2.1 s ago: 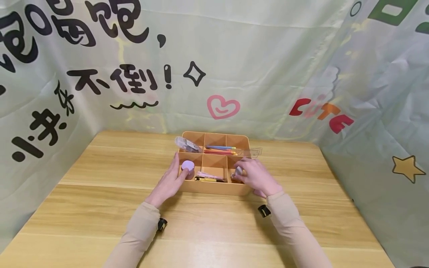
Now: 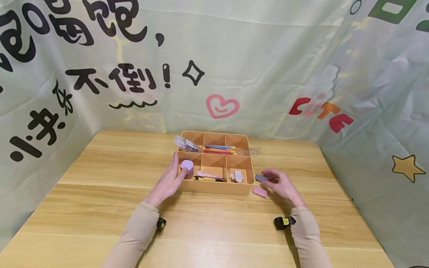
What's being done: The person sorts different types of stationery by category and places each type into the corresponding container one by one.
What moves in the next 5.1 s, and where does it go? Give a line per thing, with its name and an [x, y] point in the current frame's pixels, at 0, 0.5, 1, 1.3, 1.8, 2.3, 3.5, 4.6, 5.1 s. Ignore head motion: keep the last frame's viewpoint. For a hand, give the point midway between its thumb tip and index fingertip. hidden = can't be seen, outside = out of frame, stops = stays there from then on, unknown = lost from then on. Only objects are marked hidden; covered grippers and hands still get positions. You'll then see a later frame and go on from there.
dark gray eraser: [261, 178] [262, 178] [262, 178] [262, 178] [262, 178] [262, 177] [266, 167] [250, 166] [243, 168]
right hand: [266, 179] [267, 180] [267, 181] [266, 181] [266, 181] [267, 180] [272, 169] [254, 167] [247, 168]

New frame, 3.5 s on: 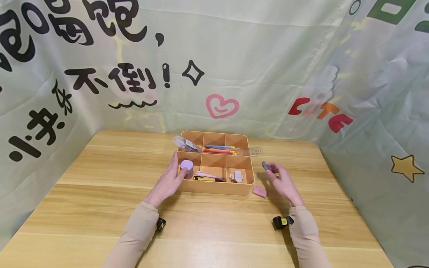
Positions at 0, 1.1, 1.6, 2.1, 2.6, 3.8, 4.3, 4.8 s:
dark gray eraser: [265, 167] [249, 165] [243, 168] [243, 172] stops
right hand: [271, 169] [254, 167] [247, 168] [257, 163] [264, 177] [260, 194] stops

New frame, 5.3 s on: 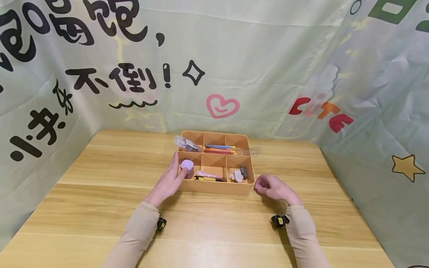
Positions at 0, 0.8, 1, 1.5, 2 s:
pink eraser: [259, 188] [260, 187] [260, 187] [261, 180] [260, 165]
right hand: [261, 190] [261, 189] [261, 189] [262, 181] [260, 166]

